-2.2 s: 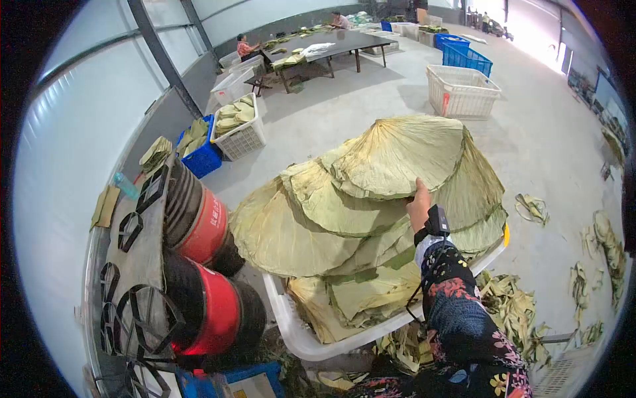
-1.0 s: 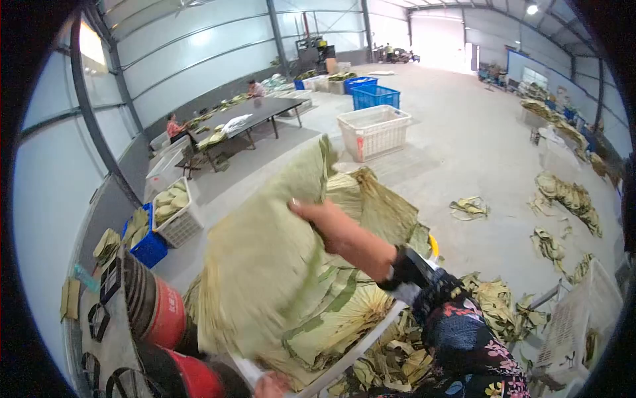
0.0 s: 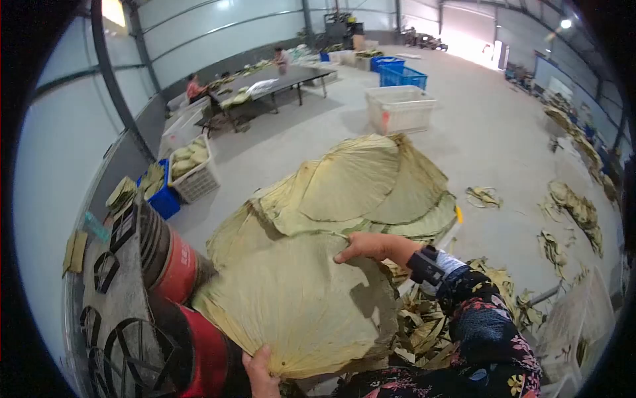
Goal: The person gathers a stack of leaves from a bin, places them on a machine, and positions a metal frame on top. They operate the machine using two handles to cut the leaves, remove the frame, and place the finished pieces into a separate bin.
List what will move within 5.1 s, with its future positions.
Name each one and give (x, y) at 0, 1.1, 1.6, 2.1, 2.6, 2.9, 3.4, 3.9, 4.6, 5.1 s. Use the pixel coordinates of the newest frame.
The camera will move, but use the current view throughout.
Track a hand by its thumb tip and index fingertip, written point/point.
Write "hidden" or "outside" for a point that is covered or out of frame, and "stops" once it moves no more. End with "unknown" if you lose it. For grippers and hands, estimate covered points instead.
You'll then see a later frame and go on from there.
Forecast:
stack of dried lotus leaves: (296, 303) (260, 307) (279, 305) (284, 339) (297, 336) (295, 338) (130, 368) hidden hidden hidden
left hand: (267, 347)/(260, 334) (247, 346)/(223, 345) (303, 336)/(298, 327) (331, 369)/(328, 361) (279, 371)/(294, 361) (292, 377)/(281, 368) outside unknown
right hand: (336, 259)/(335, 259) (331, 150)/(328, 144) (344, 147)/(343, 143) (315, 365)/(305, 361) (326, 376)/(314, 370) (345, 386)/(338, 383) (224, 380)/(197, 378) outside unknown

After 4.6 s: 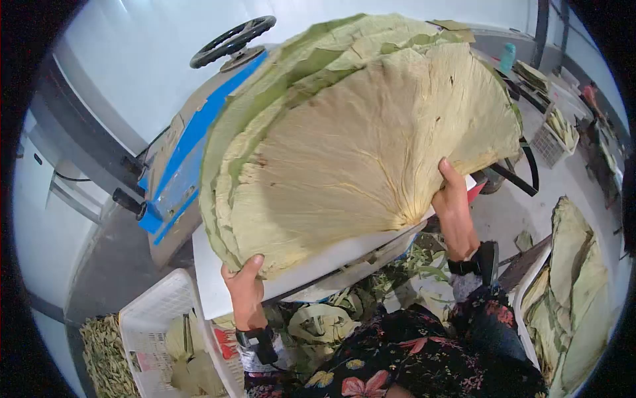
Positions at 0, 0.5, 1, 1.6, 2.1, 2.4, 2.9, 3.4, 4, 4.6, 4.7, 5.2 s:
stack of dried lotus leaves: (358, 149) (342, 159) (336, 154) (346, 182) (334, 215) (324, 207) (324, 206) (325, 206) (311, 213) stops
black fan-shaped metal cutting frame: (451, 152) (451, 152) (451, 152) (451, 152) (451, 152) (451, 152) (451, 152) (386, 131) (347, 96) (294, 205) (298, 205) (312, 190)
left hand: (260, 259)/(245, 236) (271, 258)/(260, 245) (270, 258)/(255, 246) (276, 263)/(263, 252) (244, 268)/(246, 257) (240, 251)/(231, 240) (352, 264)/(337, 236) (355, 261)/(339, 237) (351, 259)/(335, 236) (350, 260)/(335, 241) stops
right hand: (443, 159)/(437, 144) (423, 161)/(406, 145) (417, 158)/(396, 142) (402, 163)/(387, 151) (389, 207)/(384, 192) (367, 200)/(368, 191) (392, 188)/(391, 176) (403, 135)/(412, 134) (414, 87)/(415, 87) (318, 177)/(324, 169) (326, 176)/(329, 168) (319, 179)/(320, 175)

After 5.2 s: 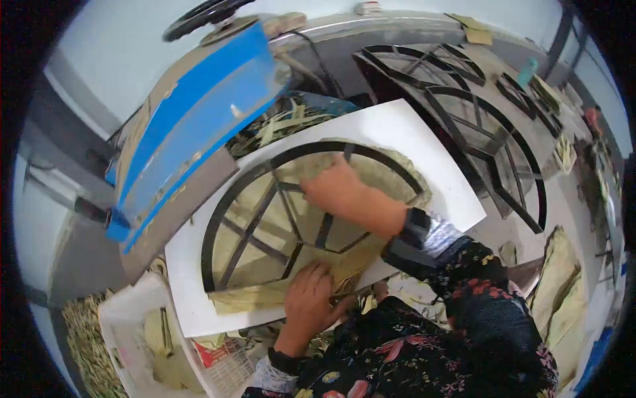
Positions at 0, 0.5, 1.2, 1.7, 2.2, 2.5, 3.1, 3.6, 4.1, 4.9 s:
black fan-shaped metal cutting frame: (303, 207) (303, 207) (273, 232) stops
left hand: (347, 296)/(332, 275) (348, 297)/(333, 273) (306, 320)/(295, 309) (311, 327)/(298, 314) (312, 317)/(298, 303) (317, 313)/(302, 299) (309, 316)/(296, 302) (309, 314)/(292, 293) (306, 313)/(288, 293) (296, 313)/(276, 299)
right hand: (313, 195)/(314, 189) (313, 197)/(315, 195) (312, 300)/(299, 283) (313, 302)/(304, 287) (313, 283)/(312, 272) (309, 276)/(309, 265) (302, 276)/(303, 268) (306, 293)/(295, 278) (309, 280)/(303, 272) (301, 281)/(302, 267)

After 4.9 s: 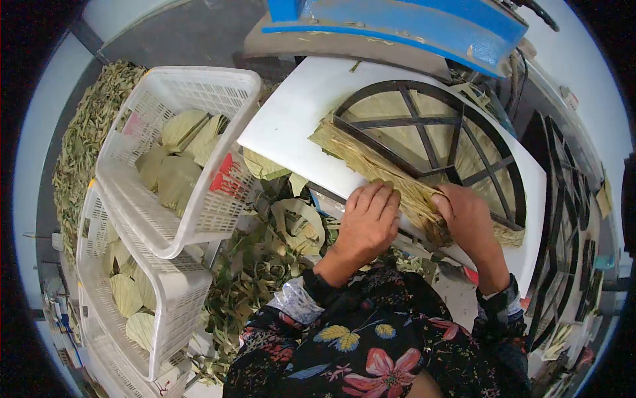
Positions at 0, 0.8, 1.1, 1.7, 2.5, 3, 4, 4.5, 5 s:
black fan-shaped metal cutting frame: (441, 145) (441, 145) (441, 145) (441, 145) (446, 148) (469, 160) (476, 164) stops
left hand: (391, 219)/(399, 191) (409, 221)/(414, 190) (410, 220)/(411, 187) (425, 234)/(437, 200) (445, 250)/(454, 214) (440, 247)/(447, 212) (479, 227)/(495, 213) (478, 233)/(499, 212) (475, 223)/(494, 206)
right hand: (434, 199)/(440, 191) (430, 205)/(440, 199) (433, 199)/(443, 199) (461, 197)/(473, 174) (460, 190)/(465, 184) (462, 196)/(466, 194) (472, 266)/(484, 254) (471, 259)/(487, 245) (477, 258)/(490, 248)

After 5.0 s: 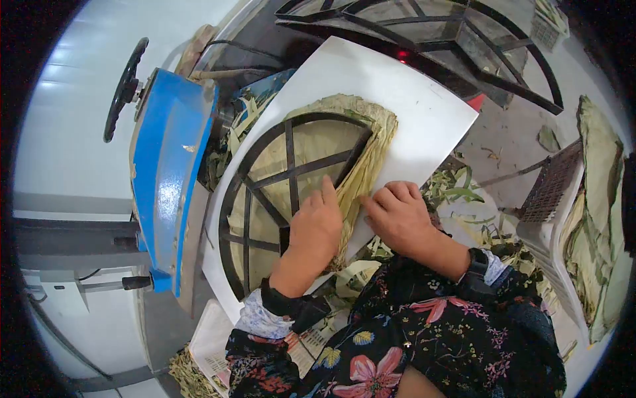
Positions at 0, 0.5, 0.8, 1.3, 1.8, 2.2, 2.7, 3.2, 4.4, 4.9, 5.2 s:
left hand: (334, 211)/(321, 179) (332, 208)/(323, 177) (324, 207)/(322, 178) (346, 213)/(329, 179) (325, 207)/(320, 179) (320, 200)/(316, 176) (324, 191)/(317, 167) (330, 192)/(316, 162) (335, 201)/(325, 169) (348, 206)/(327, 171) (336, 202)/(324, 174)
right hand: (374, 218)/(366, 200) (374, 217)/(363, 197) (375, 214)/(368, 197) (380, 216)/(369, 199) (382, 216)/(370, 200) (380, 207)/(369, 195) (374, 199)/(362, 188) (375, 197)/(357, 180) (382, 202)/(372, 189) stops

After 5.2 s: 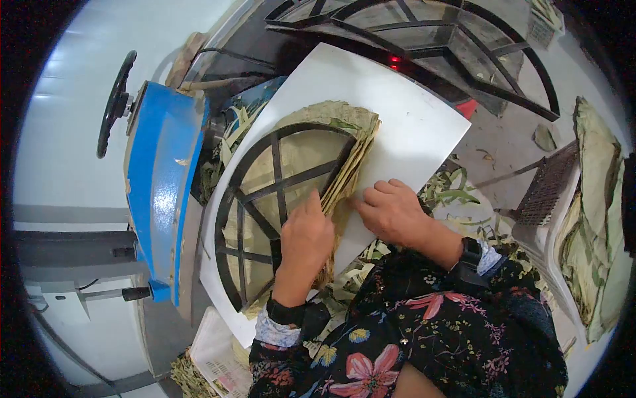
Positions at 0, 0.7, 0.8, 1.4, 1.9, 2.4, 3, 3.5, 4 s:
blue press swing arm with two handles: (162, 185) (162, 185) (162, 185) (162, 185) (162, 185) (172, 191) (186, 213) (197, 206) (209, 206)
left hand: (325, 218)/(312, 190) (336, 216)/(311, 186) (338, 215)/(312, 186) (330, 227)/(321, 198) (263, 286)/(248, 272) (123, 288)/(126, 288) (144, 318)/(143, 312) (133, 327)/(138, 313) (146, 332)/(149, 320)
right hand: (369, 218)/(362, 208) (369, 213)/(357, 201) (368, 213)/(355, 199) (370, 211)/(359, 206) (319, 292)/(292, 279) (336, 286)/(312, 284) (334, 291)/(307, 284) (156, 348)/(146, 320) (161, 321)/(173, 331)

